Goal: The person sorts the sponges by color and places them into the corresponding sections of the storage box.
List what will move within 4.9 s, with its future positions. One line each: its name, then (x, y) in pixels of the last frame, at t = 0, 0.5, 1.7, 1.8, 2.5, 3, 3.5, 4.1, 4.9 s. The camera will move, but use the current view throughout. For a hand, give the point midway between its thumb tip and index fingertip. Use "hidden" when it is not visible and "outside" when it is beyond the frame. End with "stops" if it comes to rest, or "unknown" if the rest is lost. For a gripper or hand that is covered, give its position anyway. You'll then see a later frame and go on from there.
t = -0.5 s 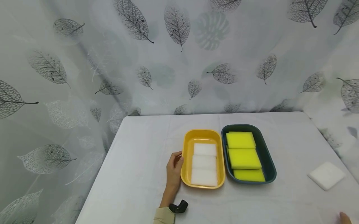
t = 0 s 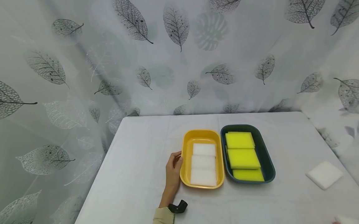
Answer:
white sponge: hidden hidden (259, 160) (254, 158) (225, 152) (211, 149) (204, 151) (203, 151) (202, 149)

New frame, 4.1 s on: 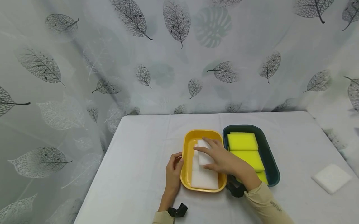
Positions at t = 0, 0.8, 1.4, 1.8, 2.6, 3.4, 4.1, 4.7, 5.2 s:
right hand: (201, 158) (200, 152) (204, 154) (205, 157) (205, 155) (205, 157) (251, 153) (328, 174) (329, 177)

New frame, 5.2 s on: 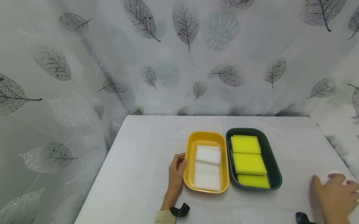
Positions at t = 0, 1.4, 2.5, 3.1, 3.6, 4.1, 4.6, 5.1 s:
white sponge: (329, 178) (316, 171) (283, 162) (266, 162) (239, 164) (222, 164) (210, 167) (205, 172)
right hand: (330, 182) (318, 170) (282, 160) (261, 162) (239, 166) (224, 167) (215, 172) (209, 177)

